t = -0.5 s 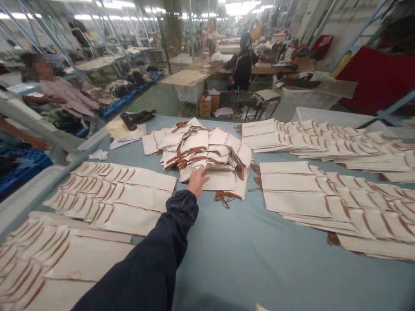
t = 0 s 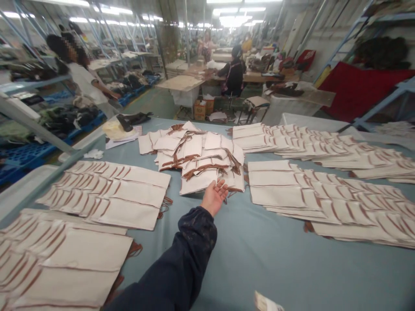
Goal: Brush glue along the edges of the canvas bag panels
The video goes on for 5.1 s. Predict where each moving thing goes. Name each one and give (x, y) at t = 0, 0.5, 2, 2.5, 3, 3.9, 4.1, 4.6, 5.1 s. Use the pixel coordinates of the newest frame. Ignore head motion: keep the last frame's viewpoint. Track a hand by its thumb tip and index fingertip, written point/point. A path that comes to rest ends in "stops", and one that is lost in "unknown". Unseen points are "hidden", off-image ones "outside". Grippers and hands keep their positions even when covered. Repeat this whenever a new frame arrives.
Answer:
cream canvas bag with brown trim: (207, 179) (242, 239) hidden hidden outside outside outside outside outside
left hand: (217, 178)/(220, 178) (270, 274)/(272, 276) unknown

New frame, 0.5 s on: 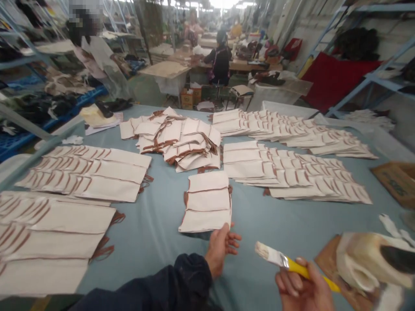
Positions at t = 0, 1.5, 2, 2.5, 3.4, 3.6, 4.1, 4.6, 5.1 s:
yellow-handled glue brush: (295, 267) hidden hidden (340, 300) outside outside outside outside outside
cream canvas bag with brown trim: (207, 202) hidden hidden (232, 277) (232, 288) (236, 283) (238, 273) (235, 267) (263, 290)

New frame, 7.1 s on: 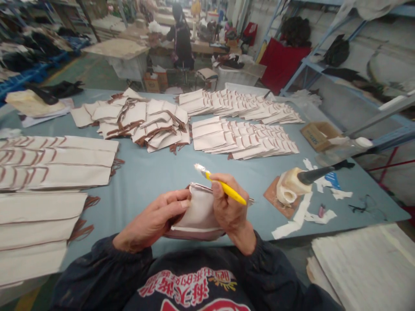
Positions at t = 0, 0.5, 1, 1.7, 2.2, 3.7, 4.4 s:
yellow-handled glue brush: (219, 182) (235, 172) (242, 239) (240, 206) (229, 215) (239, 206) (238, 238)
cream canvas bag with brown trim: (202, 213) (206, 211) (196, 211) (203, 214) (202, 228) (200, 226) (195, 211)
left hand: (193, 205)/(199, 207) (192, 223)/(195, 234) (191, 223)/(195, 238) (192, 214)/(194, 222) (194, 218)/(195, 225) (195, 233)/(200, 237) (193, 227)/(201, 230)
right hand: (217, 183)/(210, 180) (237, 171)/(228, 171) (241, 225)/(226, 231) (248, 200)/(233, 208) (224, 211)/(217, 215) (236, 201)/(228, 200) (239, 224)/(228, 232)

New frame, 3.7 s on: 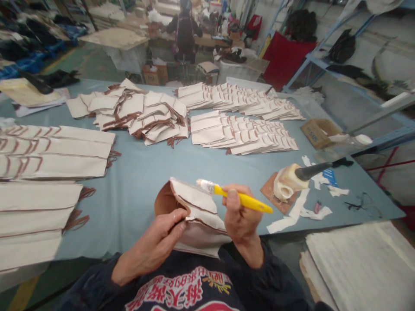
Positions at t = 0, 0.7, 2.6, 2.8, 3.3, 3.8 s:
yellow-handled glue brush: (232, 195) (228, 225) (226, 178) (215, 177) (225, 168) (213, 211)
cream canvas bag with brown trim: (193, 216) (188, 201) (199, 210) (195, 207) (197, 196) hidden
left hand: (187, 222)/(193, 227) (186, 216)/(194, 220) (194, 193)/(198, 198) (190, 187)/(198, 195) (185, 208)/(188, 218) unknown
right hand: (230, 190)/(222, 190) (230, 212)/(219, 219) (220, 177)/(212, 176) (214, 175)/(207, 175) (227, 165)/(221, 167) (209, 202)/(202, 209)

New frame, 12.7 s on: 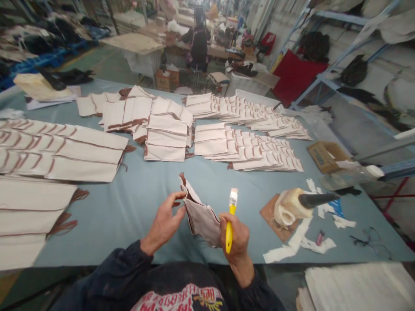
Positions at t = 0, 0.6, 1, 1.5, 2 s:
yellow-handled glue brush: (231, 219) (237, 216) (235, 205) (237, 224) (264, 217)
cream canvas bag with brown trim: (201, 216) (208, 218) (207, 217) (193, 231) (197, 230)
left hand: (185, 206)/(187, 197) (191, 203)/(194, 196) (187, 204)/(189, 204) (186, 241)/(194, 242) (181, 237)/(190, 238)
right hand: (223, 218)/(220, 218) (230, 214)/(226, 214) (230, 204)/(226, 204) (228, 225)/(225, 224) (252, 216)/(248, 215)

